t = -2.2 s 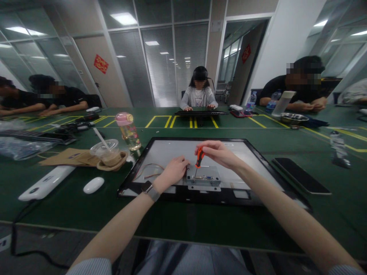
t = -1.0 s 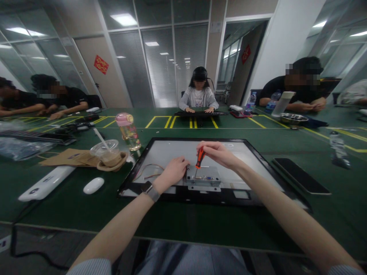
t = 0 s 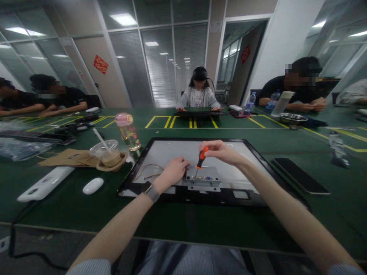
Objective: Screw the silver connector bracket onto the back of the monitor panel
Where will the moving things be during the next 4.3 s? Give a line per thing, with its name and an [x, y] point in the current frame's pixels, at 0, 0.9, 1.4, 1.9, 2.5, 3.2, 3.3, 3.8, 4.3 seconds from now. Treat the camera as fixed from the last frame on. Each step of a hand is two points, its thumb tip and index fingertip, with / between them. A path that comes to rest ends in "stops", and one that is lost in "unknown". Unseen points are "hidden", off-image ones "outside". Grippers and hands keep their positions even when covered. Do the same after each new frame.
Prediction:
right hand: [204, 155]/[200, 152] [204, 149]/[198, 151] [203, 150]/[197, 147] [201, 153]/[198, 148] [201, 151]/[196, 146] [202, 151]/[195, 147] [202, 153]/[198, 150] [200, 152]/[198, 151] [200, 151]/[195, 148]

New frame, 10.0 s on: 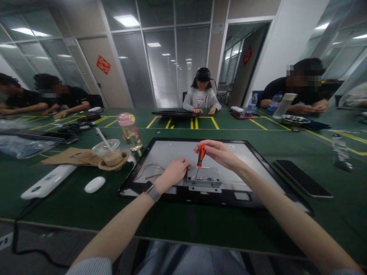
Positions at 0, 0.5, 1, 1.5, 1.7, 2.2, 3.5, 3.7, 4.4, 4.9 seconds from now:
right hand: [204, 147]/[197, 147] [203, 148]/[196, 146] [203, 148]/[197, 143] [204, 150]/[197, 145] [204, 151]/[198, 150] [204, 151]/[197, 148] [203, 153]/[193, 147] [202, 157]/[197, 153] [203, 151]/[193, 145] [202, 148]/[192, 146]

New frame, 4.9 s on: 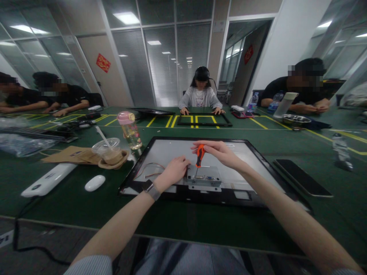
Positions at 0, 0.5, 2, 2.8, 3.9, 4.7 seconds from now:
orange and black screwdriver: [198, 161] [198, 161] [199, 161] [196, 162] [201, 162] [215, 158]
right hand: [202, 147]/[192, 145] [202, 148]/[191, 144] [199, 152]/[194, 149] [196, 159]/[188, 148] [205, 150]/[197, 145] [219, 147]/[219, 139]

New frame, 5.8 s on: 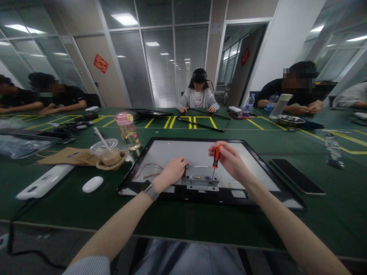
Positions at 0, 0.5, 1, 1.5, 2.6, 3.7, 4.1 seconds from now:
right hand: [218, 149]/[215, 148] [222, 149]/[221, 155] [221, 149]/[217, 151] [220, 148]/[215, 146] stops

